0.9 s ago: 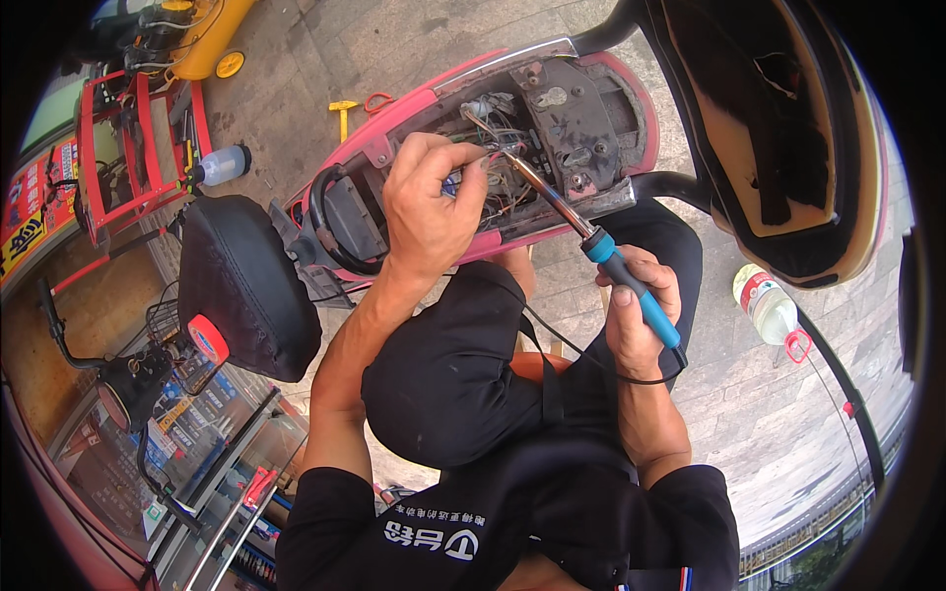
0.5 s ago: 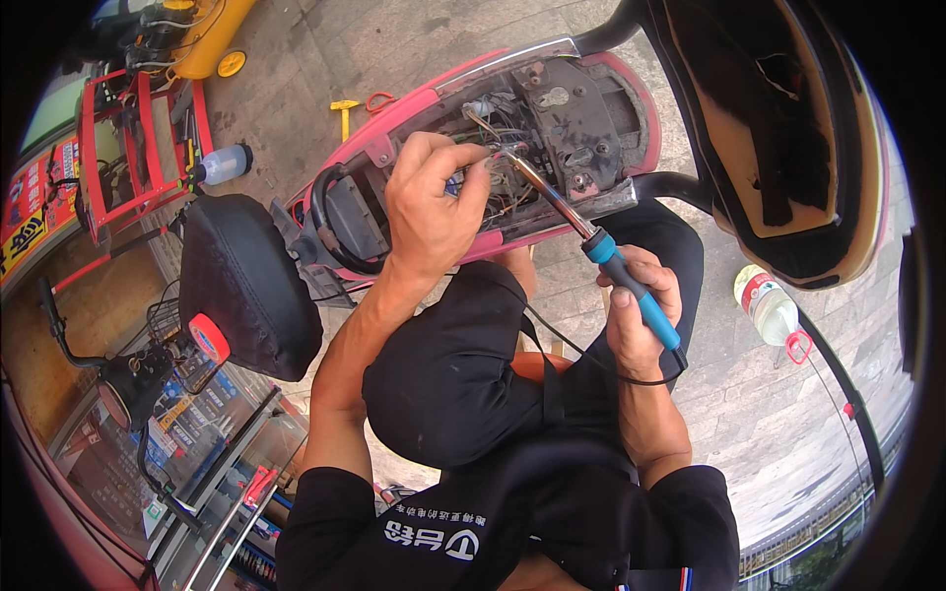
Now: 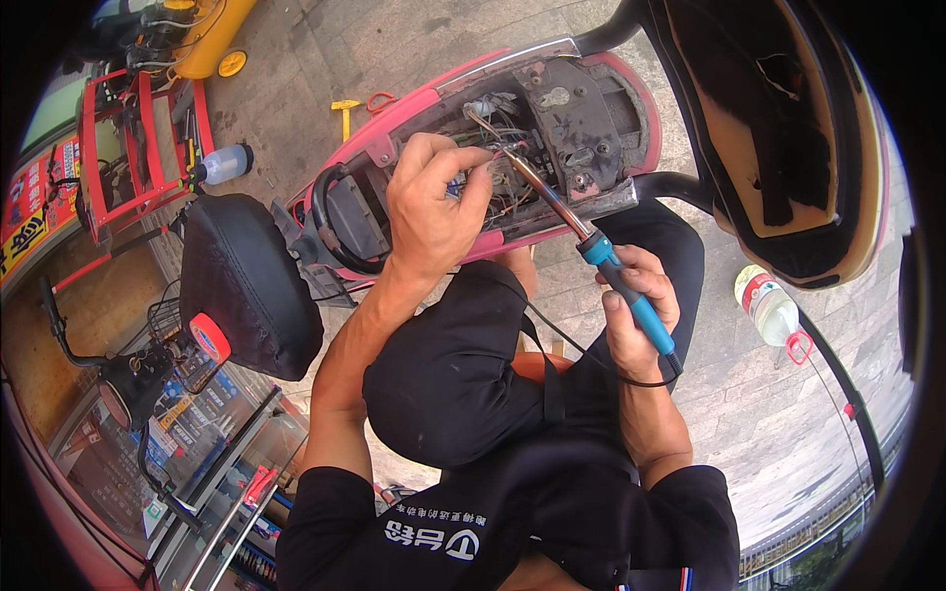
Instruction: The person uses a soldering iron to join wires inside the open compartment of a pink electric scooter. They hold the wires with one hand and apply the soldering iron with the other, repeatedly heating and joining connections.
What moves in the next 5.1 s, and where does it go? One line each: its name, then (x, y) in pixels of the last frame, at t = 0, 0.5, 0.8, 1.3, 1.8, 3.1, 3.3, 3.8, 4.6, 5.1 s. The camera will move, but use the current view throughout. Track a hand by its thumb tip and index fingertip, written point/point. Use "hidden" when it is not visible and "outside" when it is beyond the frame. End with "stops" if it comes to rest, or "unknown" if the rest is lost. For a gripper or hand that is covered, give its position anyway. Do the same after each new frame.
blue-handled soldering iron: (596, 248) (596, 246) (596, 245) (597, 246) hidden (595, 256) (600, 256) (614, 252) (630, 255) (634, 256)
left hand: (482, 167)/(482, 153) (479, 164)/(480, 151) (481, 163)/(482, 150) (476, 167)/(481, 150) (476, 165)/(483, 147) (470, 166)/(477, 147) (468, 162)/(474, 144) (455, 156)/(437, 127) (453, 175)/(445, 161) (453, 160)/(439, 157)

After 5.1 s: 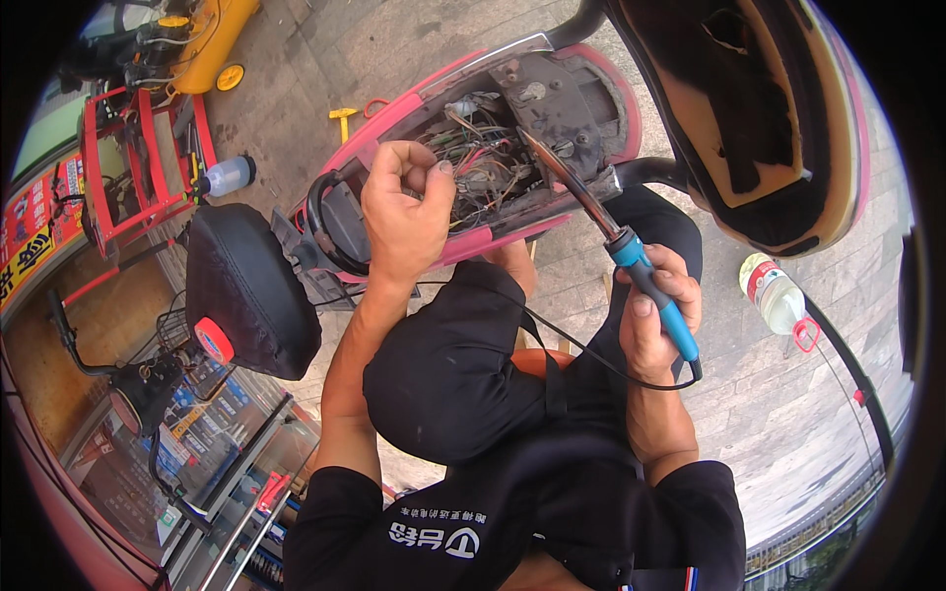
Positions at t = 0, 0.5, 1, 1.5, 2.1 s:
blue-handled soldering iron: (622, 245) (628, 249) (630, 248) (645, 250) (637, 246)
left hand: (439, 160)/(427, 159) (438, 152)/(440, 163) (473, 170)/(470, 166) (480, 188)/(475, 178) (471, 186)/(464, 175)
right hand: (633, 303)/(656, 276) (638, 307)/(661, 280) (643, 305)/(666, 277) (657, 311)/(681, 281) (653, 312)/(677, 276)

